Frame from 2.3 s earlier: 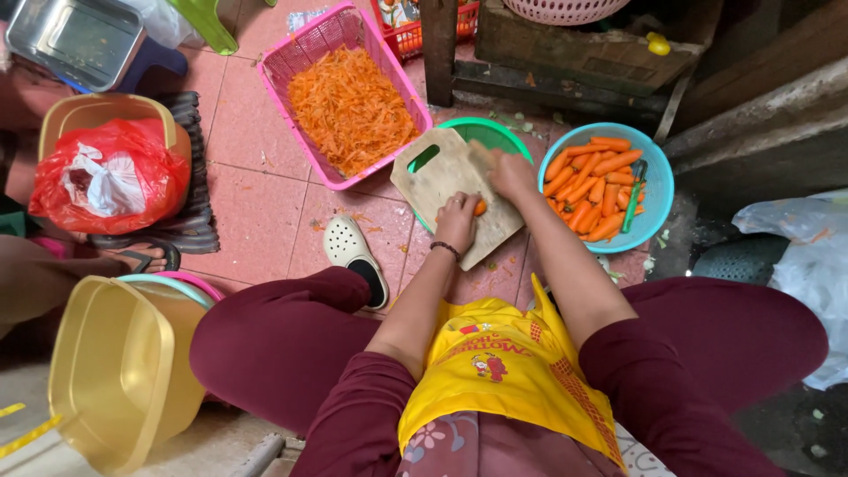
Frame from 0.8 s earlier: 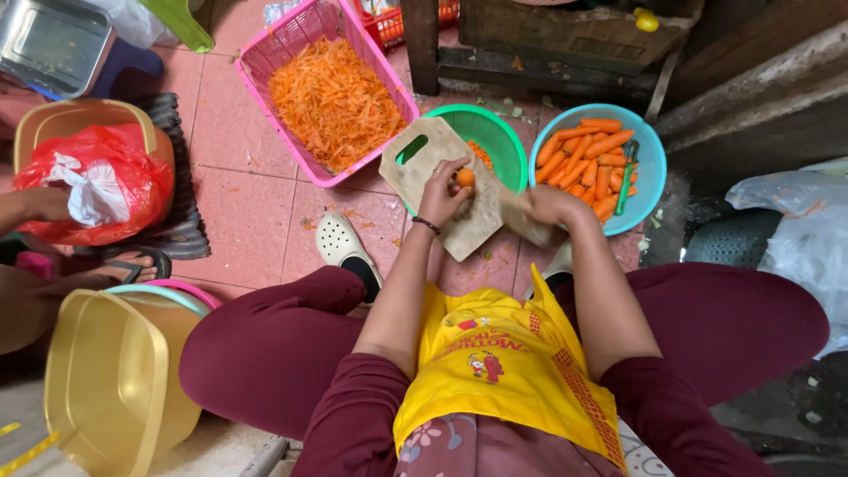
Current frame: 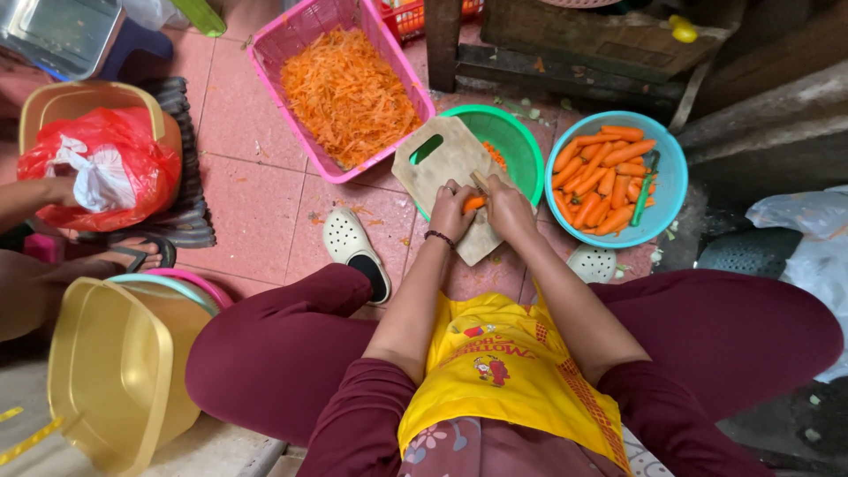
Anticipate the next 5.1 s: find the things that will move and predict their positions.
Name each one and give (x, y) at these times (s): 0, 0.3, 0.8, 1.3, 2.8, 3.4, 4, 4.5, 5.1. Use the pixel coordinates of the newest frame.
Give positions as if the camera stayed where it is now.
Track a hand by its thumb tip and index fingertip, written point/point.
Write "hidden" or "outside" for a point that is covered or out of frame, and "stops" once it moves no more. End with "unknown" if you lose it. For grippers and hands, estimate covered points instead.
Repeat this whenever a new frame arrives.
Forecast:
right hand: (492, 200)/(491, 189) (493, 203)/(489, 185) (493, 205)/(496, 195) (497, 207)/(502, 197) (491, 213)/(495, 205) (494, 215)/(496, 206) (497, 221)/(493, 202) (492, 217)/(494, 204) (493, 213)/(488, 191)

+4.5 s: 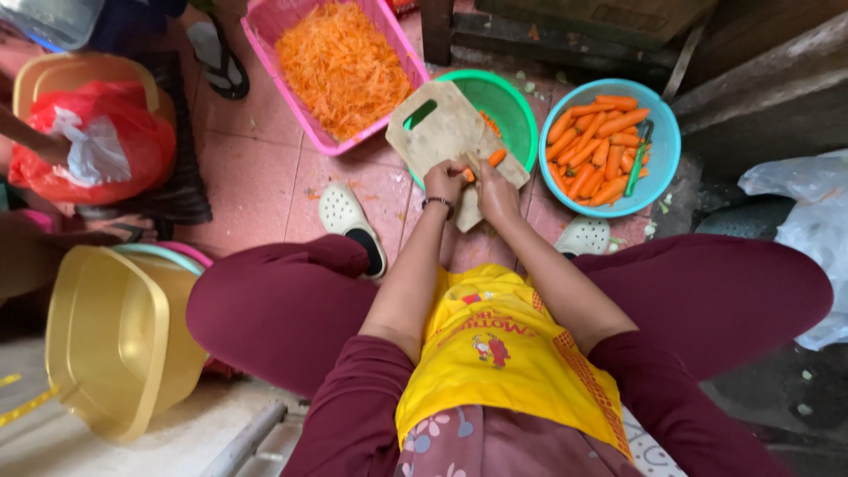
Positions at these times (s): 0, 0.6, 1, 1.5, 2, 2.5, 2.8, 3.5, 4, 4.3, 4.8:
cleaver knife: (473, 164) (467, 157) (467, 158) (466, 158) (461, 158) (465, 160) (472, 160) (456, 154) (469, 152) (468, 164) (467, 155)
carrot piece: (468, 175) hidden hidden hidden hidden hidden (458, 162) (454, 162) stops
left hand: (467, 177)/(462, 172) (467, 174)/(463, 171) (468, 173)/(463, 171) (467, 172)/(463, 170) (460, 170)/(461, 169) (466, 173)/(462, 170) (469, 183)/(463, 177) (462, 174)/(453, 165) (452, 174)/(449, 163) stops
right hand: (480, 184)/(481, 171) (480, 178)/(475, 157) (483, 178)/(473, 153) (479, 178)/(474, 159) (479, 181)/(471, 162) (481, 178)/(475, 162) (480, 168)/(483, 144) (471, 169)/(467, 157) (476, 166)/(477, 142) (474, 168)/(481, 152) (475, 167)/(480, 158)

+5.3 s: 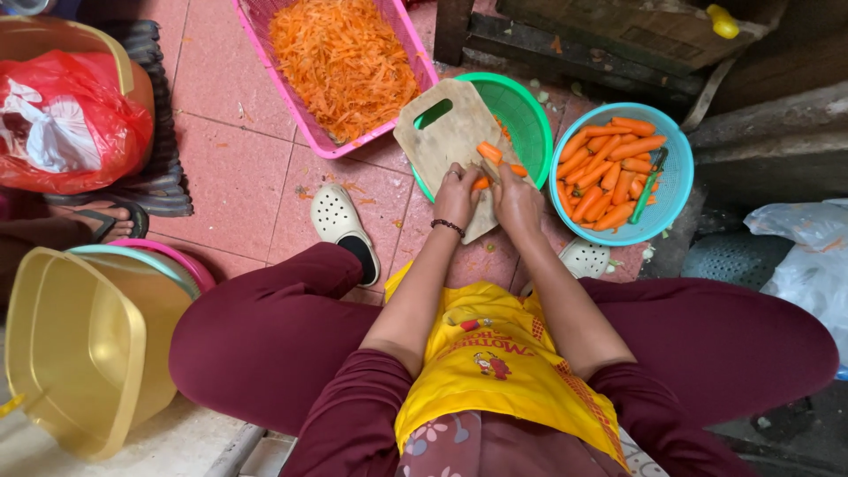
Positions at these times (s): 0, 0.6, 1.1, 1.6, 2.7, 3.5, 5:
wooden cutting board: (460, 155) (460, 155) (460, 155) (460, 155) (492, 166) (496, 157) (514, 149)
cleaver knife: (490, 170) (485, 169) (475, 182) (457, 253) (506, 175) (572, 174) (541, 170)
carrot piece: (480, 183) (476, 189) (476, 189) (476, 189) (476, 189) (476, 189) (541, 174)
left hand: (478, 192)/(477, 177) (448, 168)/(407, 152) (427, 194)/(427, 188) (436, 195)/(434, 193) (464, 184)/(425, 162) (462, 171)/(434, 142) (531, 184)/(529, 175)
right hand: (497, 187)/(501, 181) (492, 186)/(494, 175) (488, 204)/(484, 188) (475, 269)/(471, 257) (527, 197)/(525, 181) (576, 174)/(580, 183) (544, 187)/(547, 184)

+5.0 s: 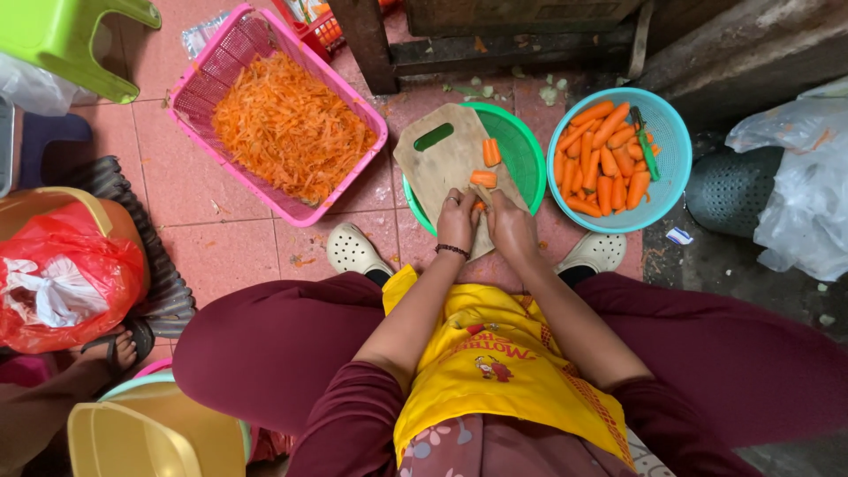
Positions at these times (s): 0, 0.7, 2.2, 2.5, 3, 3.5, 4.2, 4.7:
cleaver knife: (484, 196) (476, 195) (490, 223) (471, 220) (489, 186) (471, 185) (473, 186) (486, 198)
carrot slice: (484, 179) (484, 179) hidden hidden (491, 200) stops
left hand: (482, 210)/(476, 203) (476, 208)/(473, 208) (492, 186)/(500, 182) (477, 166)/(481, 164) (473, 197)/(472, 188) (473, 201)/(467, 195) stops
right hand: (492, 211)/(494, 207) (486, 211)/(486, 203) (502, 229)/(497, 211) (476, 230)/(469, 212) (493, 199)/(497, 191) (482, 199)/(481, 191) (481, 199)/(483, 193) (491, 199)/(499, 182)

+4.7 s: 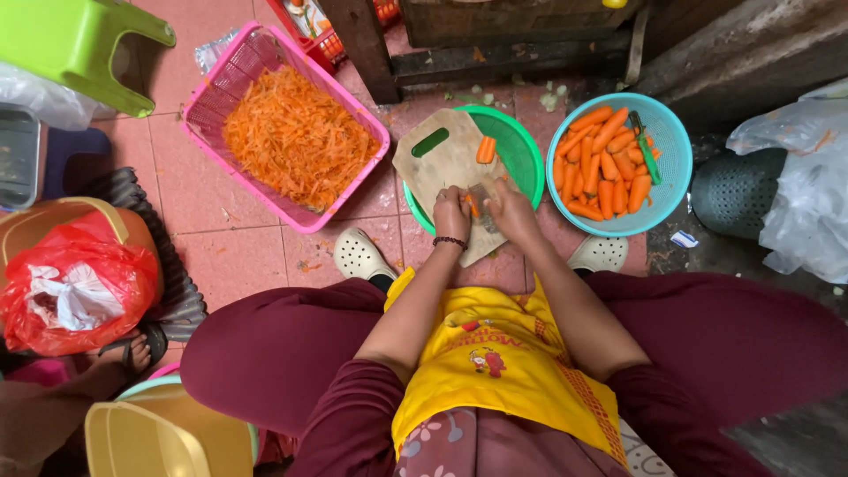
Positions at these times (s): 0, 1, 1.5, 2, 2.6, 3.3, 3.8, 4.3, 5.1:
cleaver knife: (482, 203) (476, 193) (471, 194) (479, 206) (470, 197) (461, 203) (517, 166) (500, 216) (506, 200)
carrot slice: (486, 150) (486, 150) (486, 150) (486, 150) (486, 150) (486, 150) (486, 150) (471, 150) (472, 200)
left hand: (469, 204)/(464, 198) (476, 211)/(474, 205) (471, 212)/(468, 208) (465, 212)/(463, 209) (464, 210)/(462, 209) (444, 200)/(432, 182) (447, 163)/(427, 156) (473, 162)/(478, 156) (470, 202)/(470, 189)
right hand: (487, 204)/(494, 187) (485, 207)/(485, 196) (482, 209)/(482, 193) (484, 203)/(494, 185) (477, 207)/(483, 197) (464, 212)/(468, 200) (522, 171)/(531, 164) (514, 207)/(486, 207) (504, 204)/(519, 175)

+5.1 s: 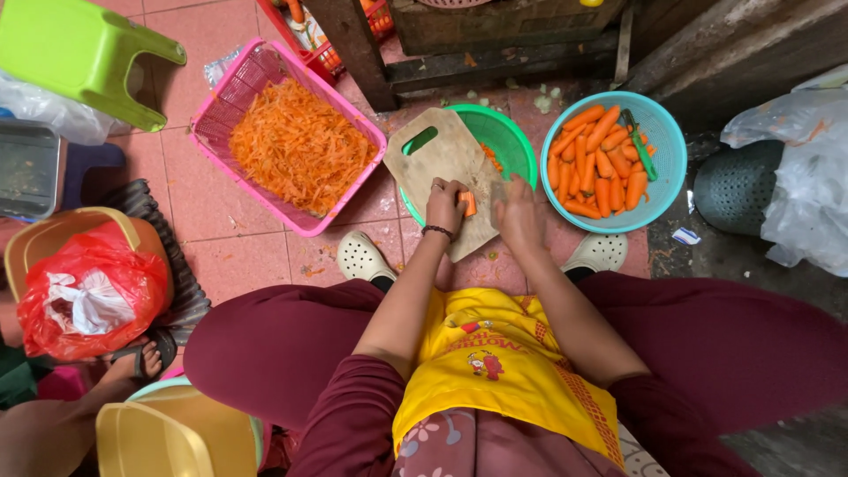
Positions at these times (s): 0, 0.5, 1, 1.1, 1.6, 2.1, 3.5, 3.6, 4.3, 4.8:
cleaver knife: (500, 201) (478, 189) (469, 190) (470, 191) (470, 189) (483, 195) (481, 180) (478, 183) (477, 192) (473, 191)
right hand: (498, 205)/(512, 177) (482, 204)/(489, 189) (477, 202)/(480, 196) (477, 204)/(481, 200) (476, 204)/(480, 194) (484, 201)/(493, 193) (488, 196)/(491, 183) (484, 197)/(487, 188) (482, 205)/(486, 199) (481, 207)/(485, 194)

